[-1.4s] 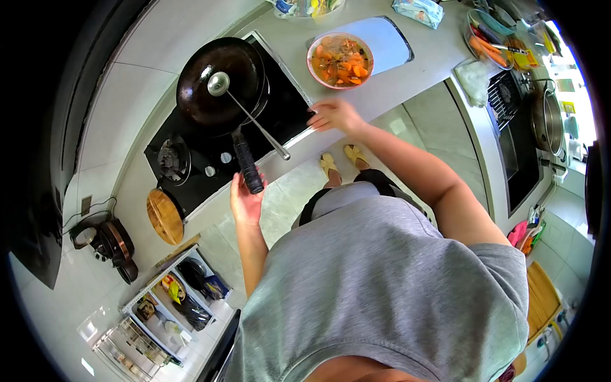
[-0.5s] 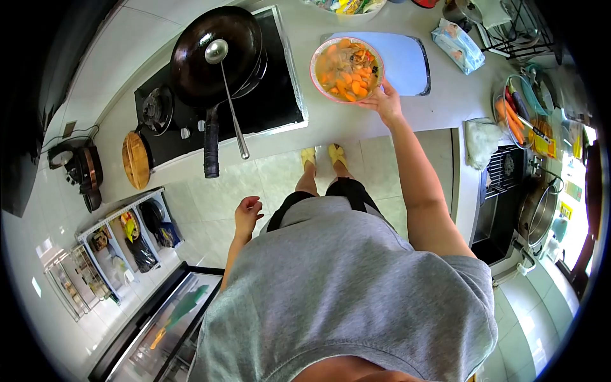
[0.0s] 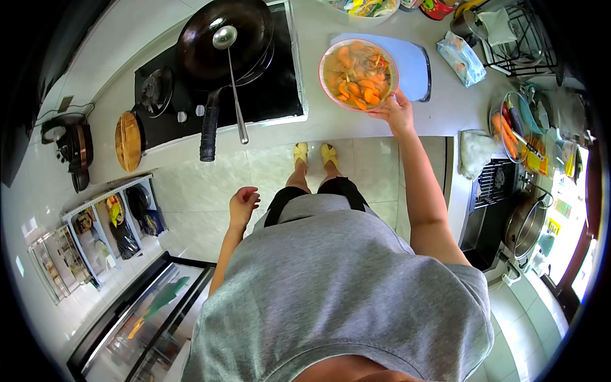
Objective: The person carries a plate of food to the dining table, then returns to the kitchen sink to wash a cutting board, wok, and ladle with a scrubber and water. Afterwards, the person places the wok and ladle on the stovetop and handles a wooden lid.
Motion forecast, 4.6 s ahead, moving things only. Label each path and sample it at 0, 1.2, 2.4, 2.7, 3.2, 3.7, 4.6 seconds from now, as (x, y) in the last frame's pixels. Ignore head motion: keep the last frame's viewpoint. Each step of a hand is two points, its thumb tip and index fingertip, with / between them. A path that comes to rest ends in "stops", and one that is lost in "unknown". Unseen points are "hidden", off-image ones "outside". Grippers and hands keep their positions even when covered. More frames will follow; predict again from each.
pink-rimmed bowl of carrot stew: (359, 75) (184, 216) (138, 303) (130, 307) (127, 313) (126, 321) (119, 317)
left hand: (255, 195)/(256, 191) (171, 245)/(186, 234) (154, 308)/(154, 299) (147, 310)/(147, 302) (142, 316)/(141, 309) (139, 324)/(138, 317) (130, 323)/(132, 323)
right hand: (387, 93)/(385, 84) (218, 226)/(211, 204) (134, 282)/(138, 281) (124, 287)/(129, 287) (121, 295)/(125, 295) (120, 305)/(124, 306) (114, 306)/(117, 305)

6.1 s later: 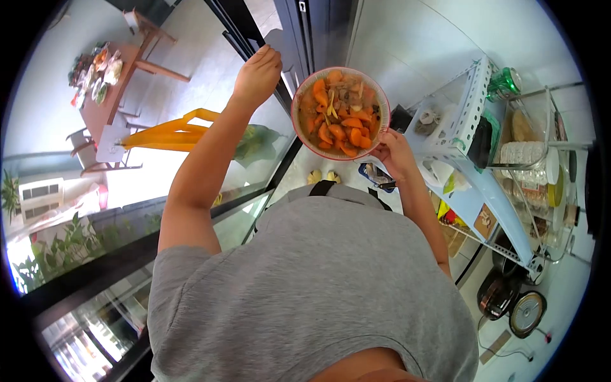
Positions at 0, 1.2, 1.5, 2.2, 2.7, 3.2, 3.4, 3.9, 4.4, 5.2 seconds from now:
pink-rimmed bowl of carrot stew: (341, 114) (260, 89) (222, 88) (143, 88) (119, 95) (103, 104) (98, 109) (94, 116) (98, 120) (99, 122)
black-framed sliding glass door: (158, 158) (127, 272) stops
left hand: (274, 72)/(276, 67) (223, 153)/(216, 140) (206, 151)/(199, 142) (152, 141)/(150, 140) (126, 138)/(126, 138) (100, 130)/(104, 129) (91, 128)/(96, 125) (88, 129)/(91, 126) (94, 134)/(95, 131) (96, 134)/(97, 132)
right hand: (380, 135)/(369, 128) (292, 87)/(283, 89) (244, 77)/(240, 82) (146, 68)/(148, 75) (118, 79)/(121, 84) (101, 92)/(103, 96) (97, 97)/(99, 100) (95, 104)/(96, 106) (97, 110)/(98, 112) (98, 99)/(101, 99)

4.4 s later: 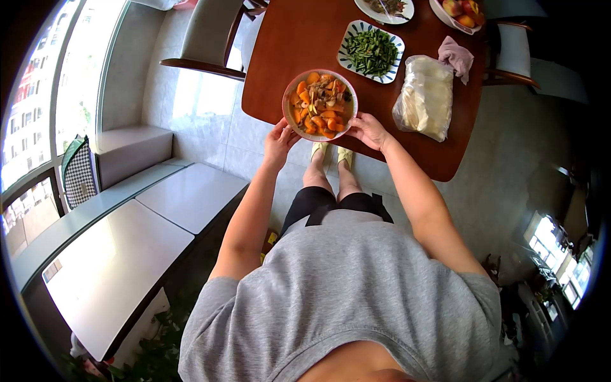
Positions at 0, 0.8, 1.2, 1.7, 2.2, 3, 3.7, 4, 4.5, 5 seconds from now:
pink-rimmed bowl of carrot stew: (320, 105) (316, 99) (327, 97) (336, 94) (343, 91) (345, 97) stops
clear plastic bag of pale flatbread: (424, 97) (424, 97) (424, 97) (424, 97) (424, 97) (419, 124) (417, 138) stops
small pale pink cloth: (456, 58) (456, 58) (456, 58) (456, 58) (456, 58) (456, 58) (451, 77) (457, 133) (498, 130) (487, 16)
left hand: (289, 125)/(295, 118) (288, 117)/(292, 111) (300, 117)/(303, 111) (310, 114)/(311, 109) (321, 113)/(321, 107) (280, 144)/(279, 137) (328, 234)/(325, 229) (347, 249)/(345, 245) (372, 271)/(370, 270) (423, 240)/(419, 238)
right hand: (351, 121)/(344, 116) (372, 95)/(370, 100) (388, 78)/(383, 73) (385, 69)/(384, 69) (383, 69)/(381, 69) (403, 151)/(399, 146) (441, 86)/(440, 74) (453, 129)/(449, 121) (503, 122)/(493, 116) (487, 17)/(485, 15)

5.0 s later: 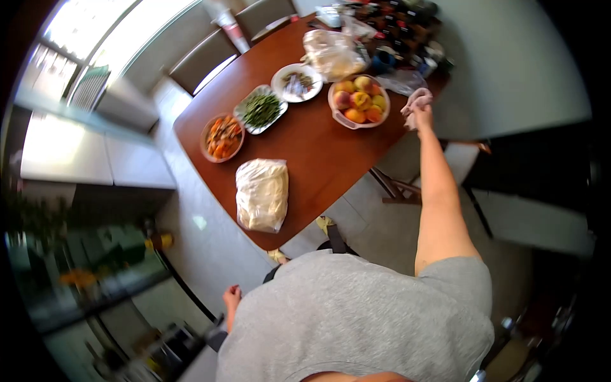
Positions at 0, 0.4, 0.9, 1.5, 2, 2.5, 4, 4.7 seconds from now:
small pale pink cloth: (416, 106) (402, 102) hidden hidden hidden hidden hidden hidden
left hand: (238, 289)/(237, 286) (260, 329)/(251, 329) (261, 346)/(256, 348) (221, 355)/(216, 357) (205, 368)/(203, 369) (146, 376)/(145, 376) (70, 327)/(69, 326) (50, 291)/(50, 289)
right hand: (412, 106)/(417, 105) (403, 136)/(403, 137) (286, 231)/(284, 228) (210, 250)/(212, 250) (140, 308)/(141, 309) (127, 342)/(128, 342) (92, 281)/(93, 282) (67, 254)/(69, 253)

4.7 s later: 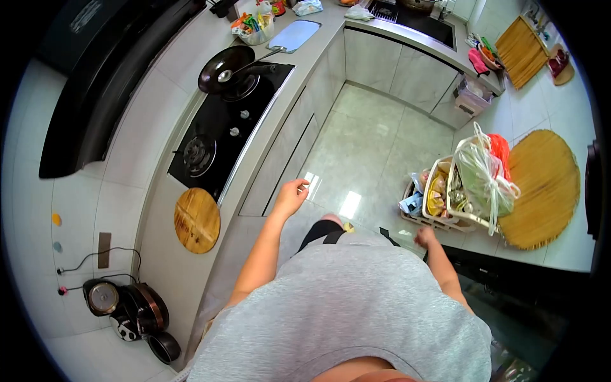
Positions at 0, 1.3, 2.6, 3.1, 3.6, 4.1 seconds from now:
blue and grey plastic cutting board: (294, 36) (297, 32) outside outside outside outside
left hand: (308, 191)/(309, 185) (289, 53)/(285, 56) outside outside outside outside
right hand: (414, 234)/(414, 234) (434, 80)/(431, 81) (417, 54)/(414, 55) outside outside outside

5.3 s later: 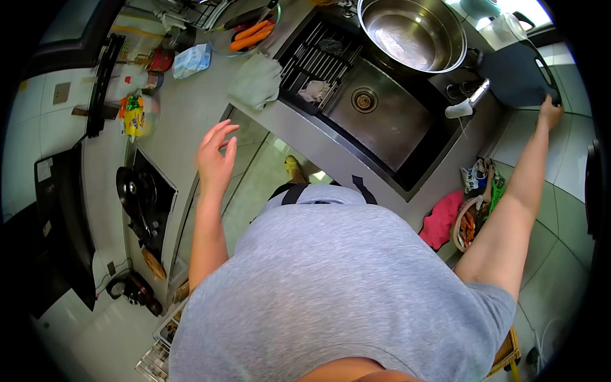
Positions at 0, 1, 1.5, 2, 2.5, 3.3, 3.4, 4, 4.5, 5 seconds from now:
grey-green dishcloth: (256, 81) (257, 75) (230, 92) (224, 126) (222, 118) (312, 157) (272, 148) (320, 164) (355, 153) (342, 165)
left hand: (234, 139)/(236, 127) (255, 92)/(251, 85) (211, 93)/(215, 90) (192, 119)/(194, 109) (203, 120)/(216, 113) (275, 157)/(276, 145) (283, 165)/(285, 153) (282, 173)/(299, 153) (302, 136)/(312, 132) (298, 172)/(316, 165)
right hand: (548, 91)/(558, 101) (382, 159)/(386, 146) (279, 131)/(282, 121) (221, 122)/(223, 104) (243, 116)/(246, 109) (342, 185)/(351, 166) (346, 183)/(359, 164) (338, 174)/(343, 172) (399, 204)/(398, 191) (344, 203)/(343, 183)

